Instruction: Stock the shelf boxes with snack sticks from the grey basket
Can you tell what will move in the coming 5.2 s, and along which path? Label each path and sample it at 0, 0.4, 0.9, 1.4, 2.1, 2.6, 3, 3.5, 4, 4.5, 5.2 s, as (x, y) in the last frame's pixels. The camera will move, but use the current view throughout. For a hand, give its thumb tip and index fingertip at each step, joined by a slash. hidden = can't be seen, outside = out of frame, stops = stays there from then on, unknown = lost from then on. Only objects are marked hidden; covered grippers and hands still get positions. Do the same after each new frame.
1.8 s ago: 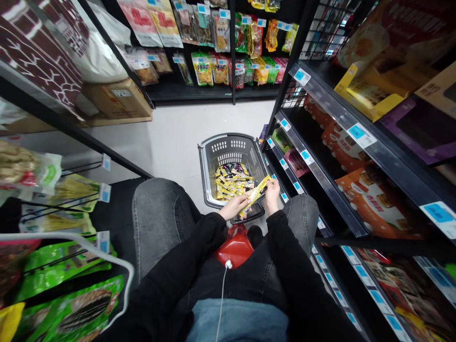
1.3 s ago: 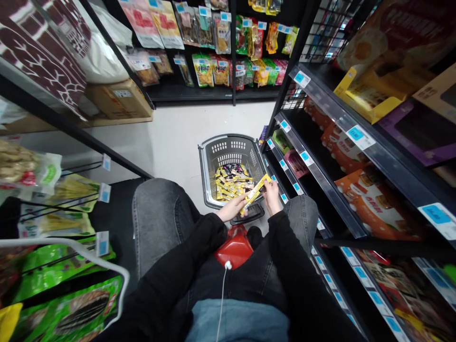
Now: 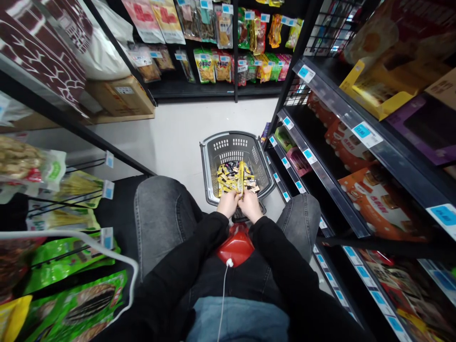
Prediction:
yellow snack stick: (241, 178) (240, 179) (245, 180) (254, 186) (253, 180) hidden hidden hidden hidden hidden hidden
yellow snack stick: hidden hidden hidden hidden hidden hidden hidden hidden (403, 59) (257, 182) (254, 186)
left hand: (240, 194)/(240, 199) (240, 193)/(240, 198) (248, 196)/(247, 192) (249, 203)/(252, 194) (240, 184)/(240, 189) (237, 213)/(237, 210) (234, 212)/(233, 207) (235, 212)/(235, 206) (239, 211)/(239, 207) (245, 193)/(244, 182) (242, 194)/(246, 187)
right hand: (242, 198)/(240, 195) (243, 200)/(240, 193) (247, 189)/(246, 188) (257, 184)/(257, 185) (279, 173)/(278, 175) (289, 155)/(286, 153) (365, 92)/(372, 84) (385, 73)/(388, 72) (385, 54)/(411, 38) (258, 177)/(252, 181) (268, 186)/(268, 177)

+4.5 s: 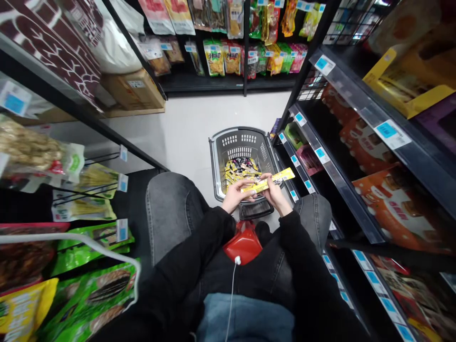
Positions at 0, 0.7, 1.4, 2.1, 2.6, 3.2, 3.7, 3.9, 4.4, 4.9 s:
yellow snack stick: (267, 182) (264, 186) (263, 187) (260, 186) (259, 188) (252, 181) (256, 177) (256, 177) (265, 186) (256, 188)
left hand: (255, 193)/(253, 181) (252, 194)/(255, 186) (250, 192)/(255, 189) (248, 195)/(252, 186) (246, 199)/(247, 192) (236, 187)/(235, 181) (241, 182)/(239, 182) (237, 180)/(237, 181) (254, 204)/(252, 196) (262, 204)/(259, 199)
right hand: (268, 177)/(262, 180) (278, 186)/(278, 177) (271, 187)/(274, 188) (270, 187)/(278, 186) (274, 186)/(278, 186) (272, 183)/(274, 178) (280, 179)/(280, 175) (278, 178)/(278, 173) (281, 177)/(283, 172) (256, 187)/(259, 186)

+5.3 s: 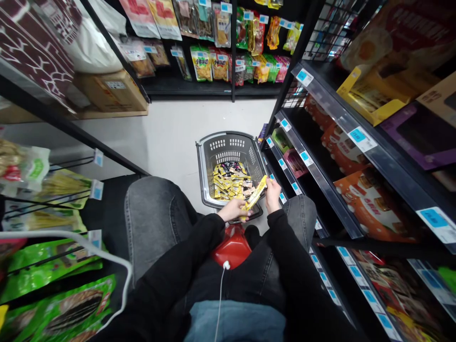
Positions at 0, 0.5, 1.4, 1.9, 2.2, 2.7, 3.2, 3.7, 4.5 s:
yellow snack stick: hidden hidden hidden (256, 177) (230, 217) (282, 220) (287, 220) (290, 222) (287, 212)
left hand: (253, 215)/(251, 208) (230, 187)/(228, 186) (230, 199)/(235, 199) (227, 210)/(224, 182) (225, 231)/(231, 205) (267, 217)/(254, 213) (272, 209)/(259, 211) (270, 218)/(259, 210) (260, 202)/(251, 203)

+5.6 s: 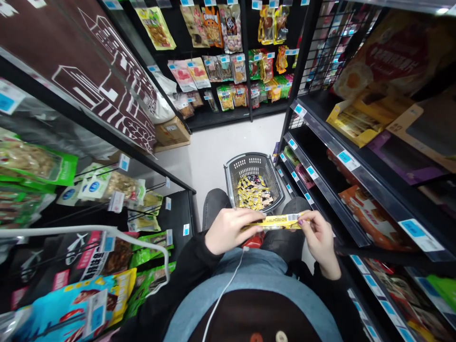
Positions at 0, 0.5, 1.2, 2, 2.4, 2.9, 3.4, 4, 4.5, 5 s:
yellow snack stick: (272, 222) (277, 226) (272, 233) (271, 205) hidden hidden hidden hidden hidden hidden
yellow snack stick: hidden hidden hidden hidden hidden hidden hidden (294, 157) (283, 209) (283, 213)
left hand: (261, 228)/(266, 219) (272, 227)/(269, 226) (281, 235)/(280, 238) (254, 239)/(259, 229) (219, 220)/(213, 211) (218, 219)/(212, 209) (217, 222)/(211, 210) (246, 206)/(250, 193) (275, 220)/(274, 215) (272, 206)/(271, 194)
right hand: (300, 222)/(298, 222) (291, 227)/(290, 231) (287, 212)/(291, 208) (286, 189)/(284, 191) (274, 176)/(272, 177) (344, 128)/(345, 126) (338, 126)/(341, 126) (302, 145)/(291, 146) (289, 199)/(288, 196) (279, 206)/(276, 198)

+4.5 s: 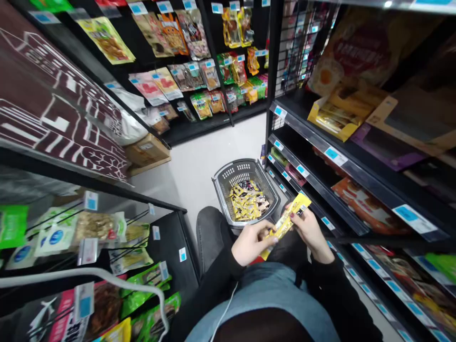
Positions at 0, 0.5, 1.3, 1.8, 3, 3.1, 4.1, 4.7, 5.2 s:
yellow snack stick: (284, 224) (285, 229) (273, 244) (273, 241) (270, 232) (270, 230) (277, 232) (260, 198) hidden
left hand: (279, 239)/(276, 232) (272, 224)/(268, 209) (256, 249)/(258, 235) (255, 237)/(255, 232) (265, 233)/(266, 231) (264, 232)/(264, 230) (279, 263)/(281, 244) (251, 244)/(252, 242) (251, 242)/(251, 241)
right hand: (289, 213)/(287, 209) (280, 222)/(275, 213) (298, 251)/(290, 243) (303, 247)/(298, 238) (288, 226)/(284, 213) (284, 225)/(284, 209) (277, 198)/(275, 204) (270, 192)/(271, 195) (327, 117)/(328, 117)

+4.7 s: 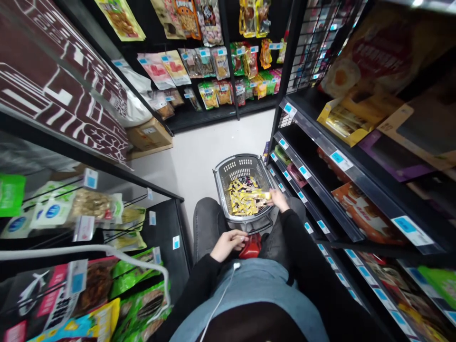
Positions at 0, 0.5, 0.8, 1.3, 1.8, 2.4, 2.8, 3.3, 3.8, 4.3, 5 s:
yellow snack stick: hidden hidden hidden (362, 91) (272, 208) (270, 225) (240, 225) (247, 232) (254, 237) (255, 245) (256, 253)
left hand: (248, 239)/(248, 237) (247, 237)/(247, 236) (244, 243)/(249, 237) (246, 236)/(252, 232) (267, 223)/(266, 213) (266, 244)/(269, 235) (255, 224)/(253, 223) (233, 236)/(224, 219) (239, 238)/(234, 233) (244, 248)/(245, 242) (245, 256)/(246, 246)
right hand: (270, 190)/(271, 192) (337, 120)/(337, 120) (333, 128)/(335, 126) (356, 108)/(356, 106) (274, 207)/(273, 204) (271, 221)/(271, 216) (260, 238)/(254, 223) (273, 237)/(267, 229) (282, 243)/(277, 232) (284, 249)/(275, 244) (277, 254)/(276, 256)

